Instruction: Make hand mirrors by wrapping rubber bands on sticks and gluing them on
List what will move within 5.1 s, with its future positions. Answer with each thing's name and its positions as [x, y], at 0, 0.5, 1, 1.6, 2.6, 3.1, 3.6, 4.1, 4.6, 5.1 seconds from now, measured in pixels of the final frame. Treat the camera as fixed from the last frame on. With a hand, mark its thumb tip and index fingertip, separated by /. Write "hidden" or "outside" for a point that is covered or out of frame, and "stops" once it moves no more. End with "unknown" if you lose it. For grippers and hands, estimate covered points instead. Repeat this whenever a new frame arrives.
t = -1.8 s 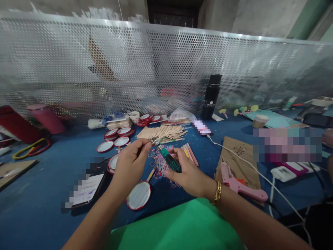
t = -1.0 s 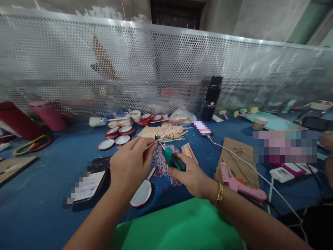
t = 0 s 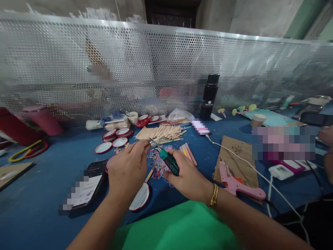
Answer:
teal-handled cutting pliers: [168, 159] [167, 161] [168, 161] [179, 151] [193, 149] [199, 148] stops
thin wooden stick: [150, 142] [149, 142] [150, 143] hidden hidden hidden hidden [165, 149] [167, 150] [185, 147]
left hand: [147, 147]/[148, 144] [146, 147]/[149, 144] [147, 147]/[149, 144] [145, 145]/[148, 147] [158, 152]/[159, 151] [159, 157]/[160, 161] [159, 155]/[165, 157] [163, 151]/[166, 148] [165, 154]/[167, 153] [167, 155]/[165, 151]
right hand: [165, 172]/[165, 154] [164, 174]/[164, 155] [164, 172]/[165, 160] [175, 162]/[177, 141] [172, 145]/[173, 138] [169, 155]/[169, 156] [166, 153]/[167, 161] [170, 149]/[166, 146] [168, 153]/[167, 146] [172, 149]/[172, 145]

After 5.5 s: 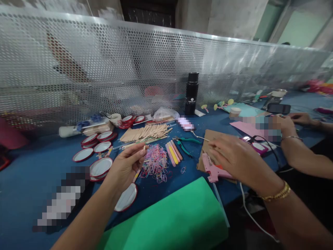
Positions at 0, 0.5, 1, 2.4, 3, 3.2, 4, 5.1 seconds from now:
pink hot glue gun: [213, 170] [213, 170] [216, 155] [185, 168] [185, 171] [200, 175] [216, 171] [217, 172]
red-rimmed round mirror with stick handle: [126, 198] [126, 198] [126, 198] [126, 198] [126, 198] [126, 198] [126, 198] [151, 217]
small cut piece of wooden stick: [145, 148] [149, 151] [149, 153] [154, 160] [153, 159] [155, 163] [145, 157] [136, 153]
left hand: [146, 152]/[143, 145] [150, 157]/[147, 149] [150, 158]/[149, 152] [154, 164]/[154, 158] [154, 164]/[154, 158] [157, 166]/[156, 161] [145, 161]/[146, 157] [136, 158]/[137, 153]
right hand: [212, 150]/[209, 148] [225, 173]/[216, 168] [221, 164]/[206, 160] [194, 177]/[182, 184] [193, 180]/[183, 188] [208, 180]/[198, 184] [217, 173]/[212, 158] [168, 226]/[150, 193]

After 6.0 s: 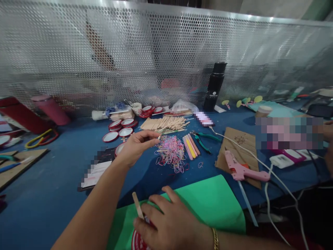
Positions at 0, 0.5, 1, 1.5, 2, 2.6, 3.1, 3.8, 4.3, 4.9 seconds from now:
red-rimmed round mirror with stick handle: [140, 240] [188, 190] [187, 168] [186, 166] [189, 167] [184, 172] [183, 172] [185, 170] stops
small cut piece of wooden stick: [159, 138] [160, 139] [161, 141] [162, 142] [162, 143] [162, 145] [162, 145] [163, 138] [167, 137] [167, 137]
left hand: [161, 141]/[159, 137] [162, 142]/[160, 138] [163, 144]/[162, 140] [164, 146]/[163, 141] [163, 147]/[163, 143] [163, 149]/[163, 145] [163, 149]/[163, 145] [158, 139]/[163, 140] [167, 140]/[167, 142] [166, 139]/[168, 141]
right hand: [141, 234]/[140, 223] [193, 181]/[183, 169] [196, 165]/[187, 160] [183, 179]/[189, 153] [184, 181]/[191, 153] [182, 185]/[186, 158] [181, 184]/[185, 158] [181, 182]/[189, 156] [179, 180]/[191, 158] [179, 179]/[191, 157]

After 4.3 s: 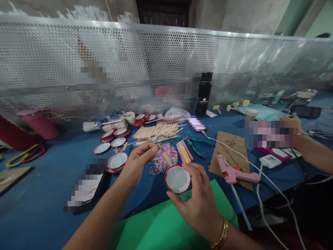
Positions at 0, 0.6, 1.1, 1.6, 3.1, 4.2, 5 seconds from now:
red-rimmed round mirror with stick handle: [178, 179] [178, 178] [176, 181] [182, 175] [72, 170] [72, 174] [72, 174]
red-rimmed round mirror: [102, 148] [102, 148] [102, 148] [102, 148] [102, 148] [131, 137] [182, 174]
left hand: [159, 149]/[160, 151] [158, 149]/[160, 150] [162, 150]/[158, 155] [174, 166]/[173, 167] [71, 160]/[69, 167] [127, 148]/[127, 150] [170, 165]/[175, 165]
right hand: [173, 190]/[183, 165] [173, 189]/[183, 164] [171, 192]/[181, 167] [176, 184]/[186, 163] [182, 191]/[184, 169] [179, 191]/[182, 168] [179, 186]/[187, 160]

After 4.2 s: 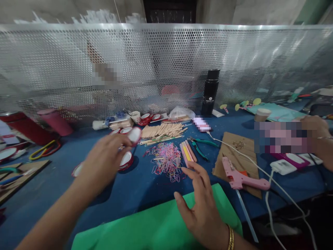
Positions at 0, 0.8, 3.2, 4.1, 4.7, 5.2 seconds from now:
red-rimmed round mirror: [134, 136] [182, 176] [177, 194] stops
pile of colorful rubber bands: [167, 160] [167, 160] [167, 160] [164, 155] [168, 153] [164, 156]
small rubber band: hidden hidden [176, 170] [180, 166] [181, 162] [176, 167]
left hand: [130, 148]/[130, 149] [171, 166]/[177, 165] unknown
right hand: [180, 193]/[183, 169] [179, 188]/[189, 161] [178, 169]/[178, 173] [184, 169]/[180, 169] [186, 167]/[182, 169] [180, 171]/[177, 171]

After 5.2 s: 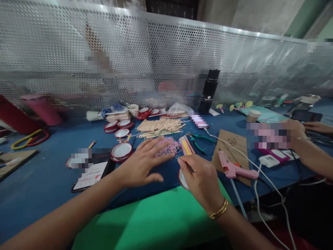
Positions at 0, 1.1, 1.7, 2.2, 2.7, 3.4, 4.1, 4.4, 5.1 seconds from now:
red-rimmed round mirror: [184, 178] [184, 178] [164, 161] [159, 156] [153, 150] [149, 160] [155, 164] [152, 167] [153, 171]
small rubber band: [178, 158] [174, 159] [172, 144] [163, 156] [158, 158] [158, 168] hidden hidden hidden
left hand: [163, 179]/[173, 156] [155, 162]/[159, 156] [163, 159]/[158, 156] unknown
right hand: [182, 161]/[179, 162] [176, 161]/[174, 163] [173, 144]/[171, 147] [165, 155]/[163, 159] [170, 153]/[162, 156] [152, 179]/[162, 141] [153, 181]/[157, 149] [152, 182]/[156, 152] [153, 188]/[156, 157]

